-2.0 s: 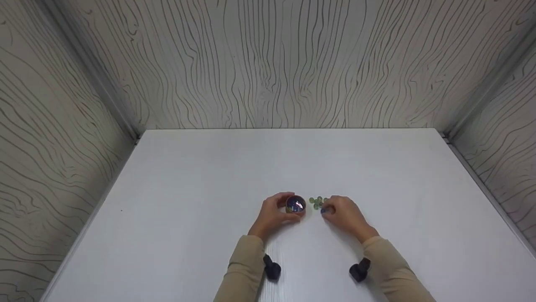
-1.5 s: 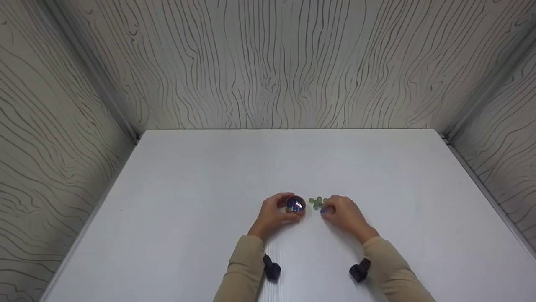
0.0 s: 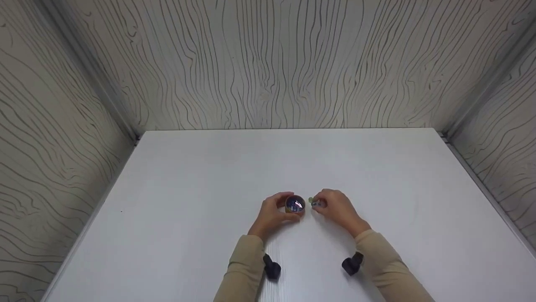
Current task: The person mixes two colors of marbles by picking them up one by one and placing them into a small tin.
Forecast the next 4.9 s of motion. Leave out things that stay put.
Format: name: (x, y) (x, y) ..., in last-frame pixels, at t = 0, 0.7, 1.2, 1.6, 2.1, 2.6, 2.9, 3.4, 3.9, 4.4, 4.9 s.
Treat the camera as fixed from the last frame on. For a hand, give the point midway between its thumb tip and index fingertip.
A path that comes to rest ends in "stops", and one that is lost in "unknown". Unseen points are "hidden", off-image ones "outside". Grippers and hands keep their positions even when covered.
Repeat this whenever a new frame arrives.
blue glass marble: (314, 204) (307, 203) (304, 203) (303, 203) hidden hidden hidden hidden hidden hidden hidden
right hand: (320, 212) (313, 210) (310, 211) (310, 211) (311, 212) (316, 213) (318, 213) (326, 216) (332, 216) (338, 214) (338, 211)

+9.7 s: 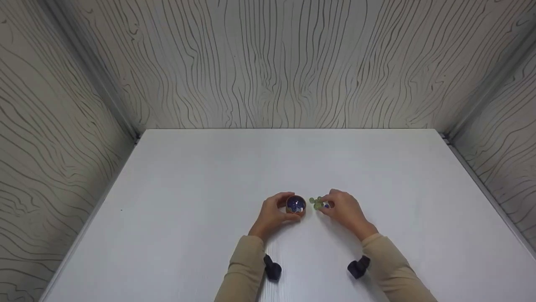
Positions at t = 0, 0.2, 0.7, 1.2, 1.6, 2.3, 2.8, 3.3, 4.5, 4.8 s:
green glass marble: (319, 205) (316, 206) (314, 205) (312, 205) (309, 205) (305, 205) (303, 204) hidden hidden hidden
right hand: (325, 213) (323, 213) (321, 213) (318, 212) (315, 213) (312, 213) (310, 212) (314, 214) (327, 213) (330, 213)

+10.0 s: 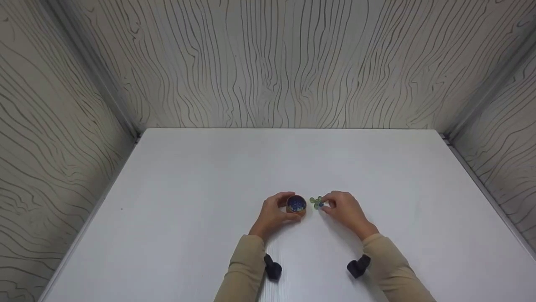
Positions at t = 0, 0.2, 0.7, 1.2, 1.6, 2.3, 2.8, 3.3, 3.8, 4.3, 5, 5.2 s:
blue glass marble: (322, 205) (320, 204) (317, 204) (314, 203) (311, 203) (307, 204) (303, 205) (302, 205) (299, 206) (299, 207) hidden hidden
right hand: (327, 212) (326, 211) (323, 212) (320, 211) (317, 211) (313, 212) (310, 212) (309, 212) (307, 213) (306, 215) (311, 216) (314, 216)

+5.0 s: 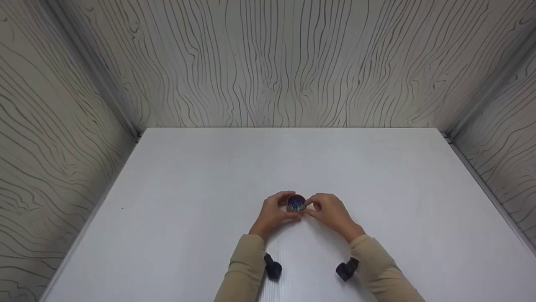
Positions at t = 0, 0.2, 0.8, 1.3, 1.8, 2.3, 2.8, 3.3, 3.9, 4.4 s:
right hand: (312, 215) (314, 215) (319, 215) (326, 212) (331, 211) (333, 209) stops

